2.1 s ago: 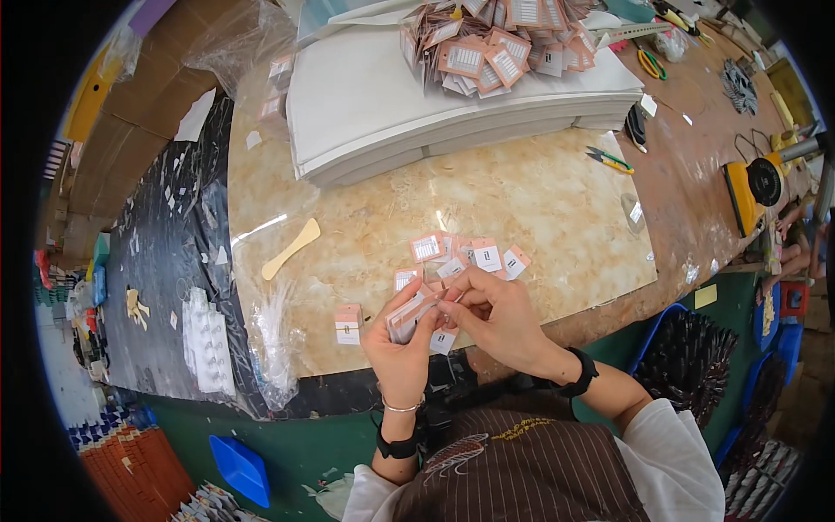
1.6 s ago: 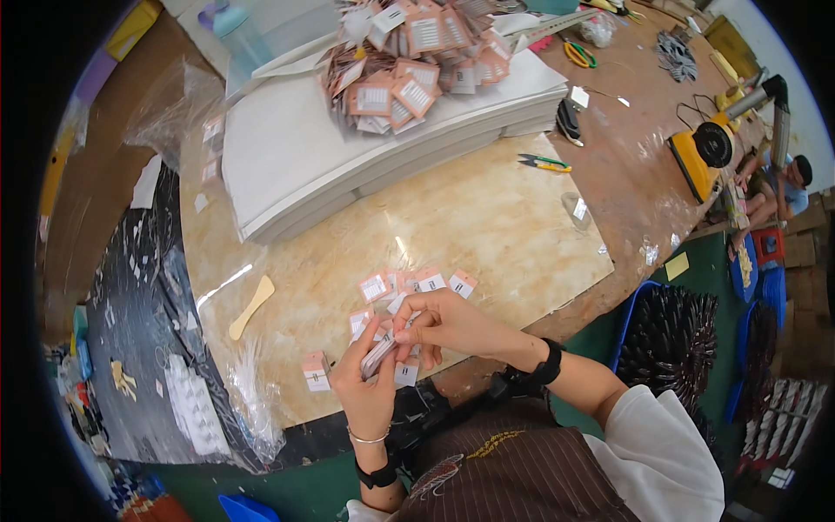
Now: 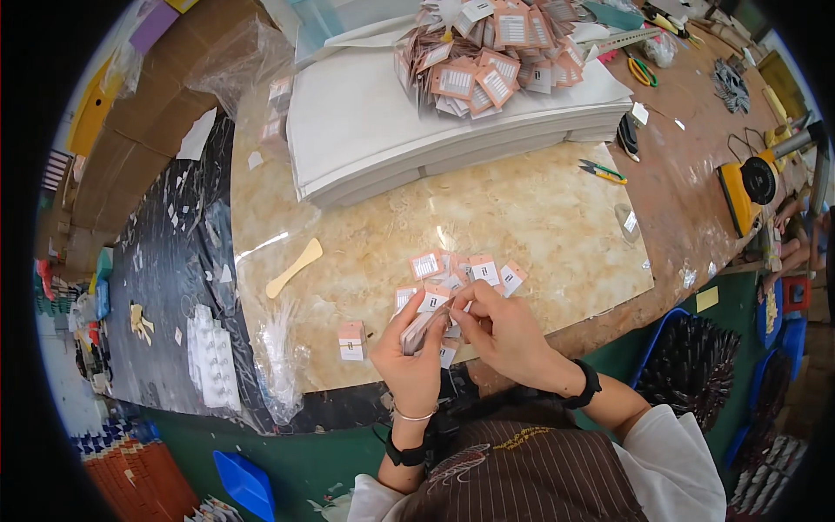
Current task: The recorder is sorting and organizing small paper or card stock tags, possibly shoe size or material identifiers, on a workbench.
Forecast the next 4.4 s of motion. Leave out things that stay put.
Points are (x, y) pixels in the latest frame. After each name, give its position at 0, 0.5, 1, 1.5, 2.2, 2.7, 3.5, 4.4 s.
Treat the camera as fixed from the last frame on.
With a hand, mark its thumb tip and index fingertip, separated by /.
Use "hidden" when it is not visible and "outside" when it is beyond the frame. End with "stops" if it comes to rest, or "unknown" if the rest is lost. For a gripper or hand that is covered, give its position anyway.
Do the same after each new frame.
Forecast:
stack of pink and white tags: (420, 326) (418, 324) (428, 326) (433, 324) (399, 320) (400, 325) (429, 326) (424, 315)
left hand: (440, 318)/(419, 290) (441, 318)/(428, 298) (448, 318)/(439, 298) (448, 319)/(438, 299) (416, 313)/(403, 295) (417, 322)/(404, 303) (449, 320)/(436, 302) (437, 312)/(428, 299)
right hand: (460, 316)/(464, 311) (468, 310)/(469, 308) (466, 314)/(470, 311) (470, 311)/(473, 310) (581, 396)/(583, 398) (601, 194)/(603, 191) (470, 311)/(474, 303) (506, 275)/(507, 266)

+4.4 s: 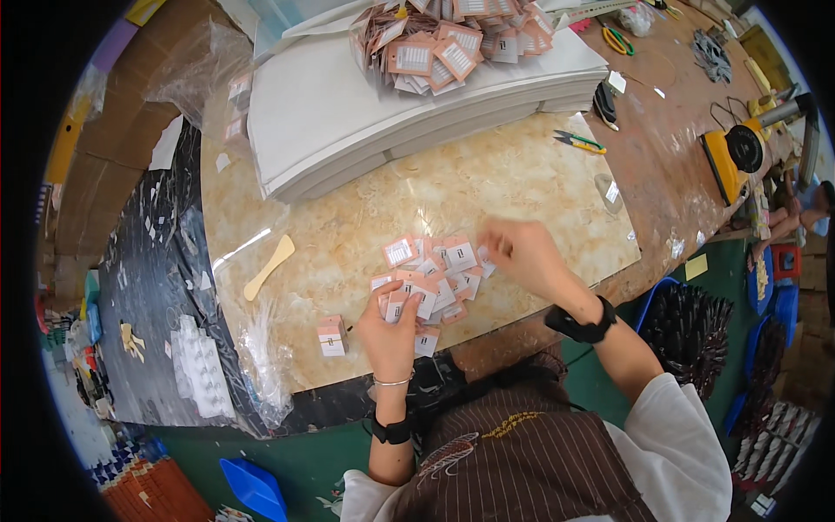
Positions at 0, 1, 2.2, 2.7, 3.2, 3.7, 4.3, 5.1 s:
stack of pink and white tags: (402, 303) (396, 316) (407, 326) (408, 323) (402, 315) (392, 301) (385, 328) (346, 323)
left hand: (415, 299)/(405, 286) (409, 315)/(404, 293) (419, 319)/(409, 295) (418, 323)/(409, 294) (417, 318)/(409, 287) (410, 296)/(385, 279) (398, 320)/(377, 306) (356, 317)/(353, 308)
right hand: (484, 255)/(484, 246) (496, 328)/(480, 322) (440, 307)/(438, 291) (434, 318)/(430, 302) (450, 248)/(453, 254) (457, 353)/(466, 336) (459, 364)/(467, 361) (579, 279)/(582, 275)

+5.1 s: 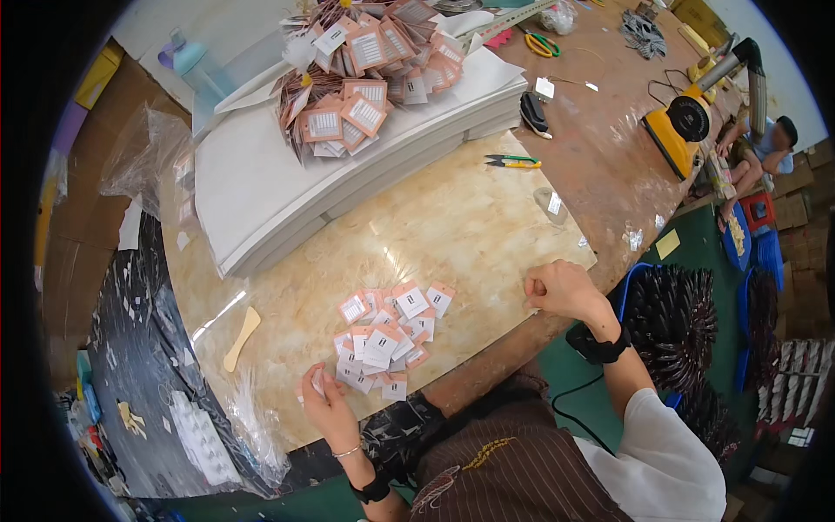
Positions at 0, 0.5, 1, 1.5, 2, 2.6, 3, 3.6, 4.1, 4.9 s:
stack of pink and white tags: (320, 382) (357, 368) (356, 374) (355, 385) (375, 384) (395, 379) (394, 377) (278, 409) (252, 426) (292, 408)
clear bag of plastic tag fasteners: (256, 428) (256, 428) (256, 428) (256, 428) (256, 428) (256, 428) (256, 428) (256, 428) (264, 413) (329, 388)
left hand: (327, 376)/(324, 368) (359, 361)/(356, 350) (365, 370)/(363, 353) (370, 372)/(355, 362) (382, 376)/(368, 357) (394, 381)/(385, 352) (405, 373)/(386, 346) (286, 407)/(271, 395) (265, 421)/(244, 424) (321, 387)/(308, 368)
right hand: (534, 298)/(537, 293) (480, 265)/(482, 260) (421, 334)/(422, 329) (387, 372)/(391, 364) (392, 355)/(388, 348) (408, 360)/(403, 367) (421, 359)/(414, 362) (454, 271)/(453, 273) unknown

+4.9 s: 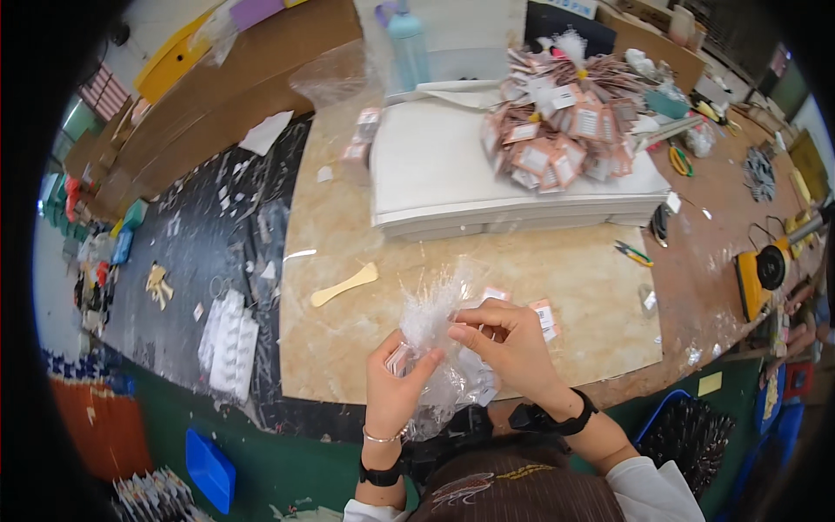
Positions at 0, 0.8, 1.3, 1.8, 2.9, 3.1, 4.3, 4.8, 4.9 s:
stack of pink and white tags: (397, 359) (438, 358) (469, 357) (390, 356) (306, 349) (383, 362) (478, 364) stops
clear bag of plastic tag fasteners: (437, 359) (483, 356) (511, 363) (427, 377) (343, 331) stops
small bunch of clear plastic fasteners: hidden (512, 303) (575, 286) (688, 253) hidden hidden hidden hidden hidden
left hand: (439, 353)/(432, 333) (480, 350)/(475, 337) (508, 360)/(502, 335) (412, 355)/(397, 338) (295, 316)/(309, 311) (374, 333)/(386, 323) (502, 360)/(500, 350) (501, 362)/(498, 355) (497, 363)/(498, 357)
right hand: (455, 332)/(454, 321) (517, 309)/(513, 308) (585, 273)/(578, 278) (674, 253)/(666, 255) (600, 324)/(598, 321) (595, 321)/(596, 318) (517, 358)/(519, 358) (517, 355)/(519, 350) (513, 356)/(511, 352)

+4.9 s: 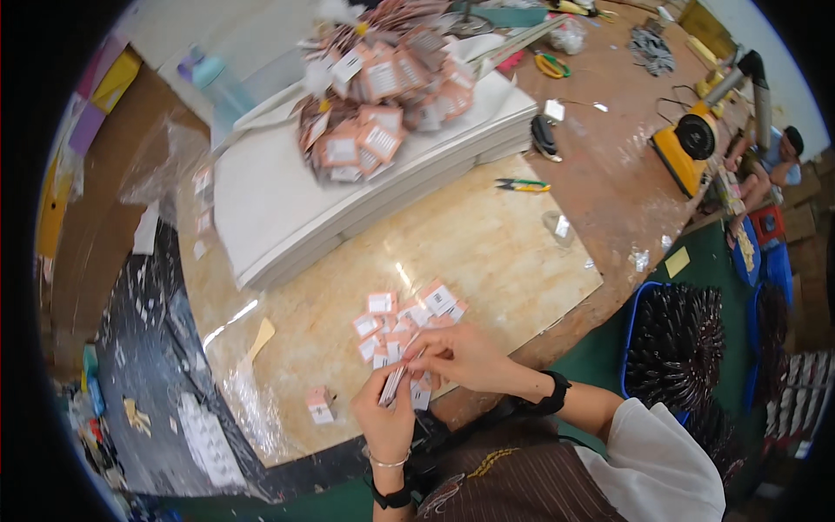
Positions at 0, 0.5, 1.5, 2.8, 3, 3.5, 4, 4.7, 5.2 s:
stack of pink and white tags: (394, 382) (366, 364) (376, 378) (358, 366) (338, 376) (358, 376) (387, 370) (383, 377) (398, 378)
left hand: (405, 373)/(404, 367) (386, 358)/(380, 352) (395, 367)/(393, 354) (378, 355)/(369, 362) (355, 360)/(349, 368) (360, 369)/(364, 354) (403, 363)/(404, 350) (404, 365)/(398, 360) (405, 376)/(403, 368)
right hand: (415, 363)/(413, 359) (503, 222)/(506, 221) (421, 364)/(423, 356) (518, 244)/(524, 243) (517, 253)/(521, 251) (508, 235)/(511, 235) (521, 217)/(522, 217) (422, 361)/(424, 351) (419, 339)/(417, 341)

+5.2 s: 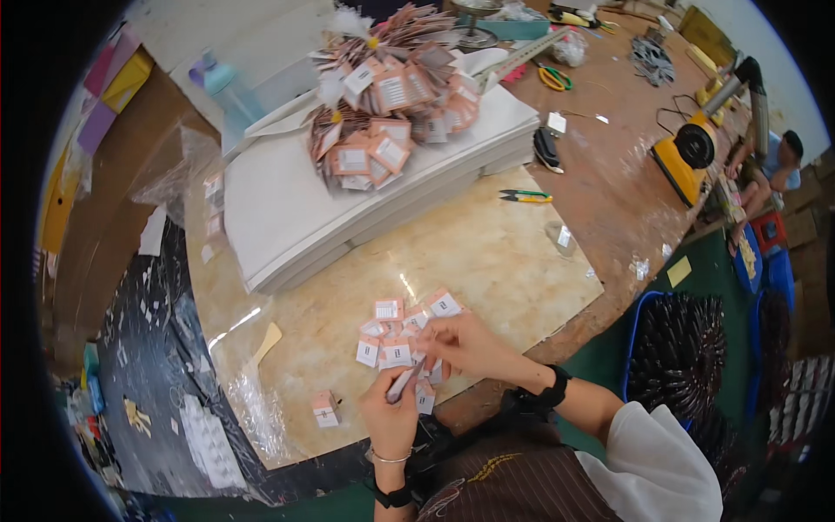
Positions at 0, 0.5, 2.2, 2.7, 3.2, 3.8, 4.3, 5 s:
stack of pink and white tags: (403, 382) (363, 372) (386, 382) (392, 382) (392, 381) (388, 386) (365, 376) (375, 381)
left hand: (410, 381)/(408, 372) (384, 361)/(379, 365) (403, 370)/(396, 367) (406, 372)/(397, 367) (408, 374)/(399, 368) (403, 385)/(397, 376) (382, 364)/(377, 367) (391, 371)/(389, 360)
right hand: (425, 344)/(422, 346) (522, 254)/(523, 250) (416, 365)/(418, 364) (418, 365)/(422, 363) (420, 365)/(424, 362) (432, 320)/(429, 322) (507, 229)/(513, 229) (407, 369)/(410, 362)

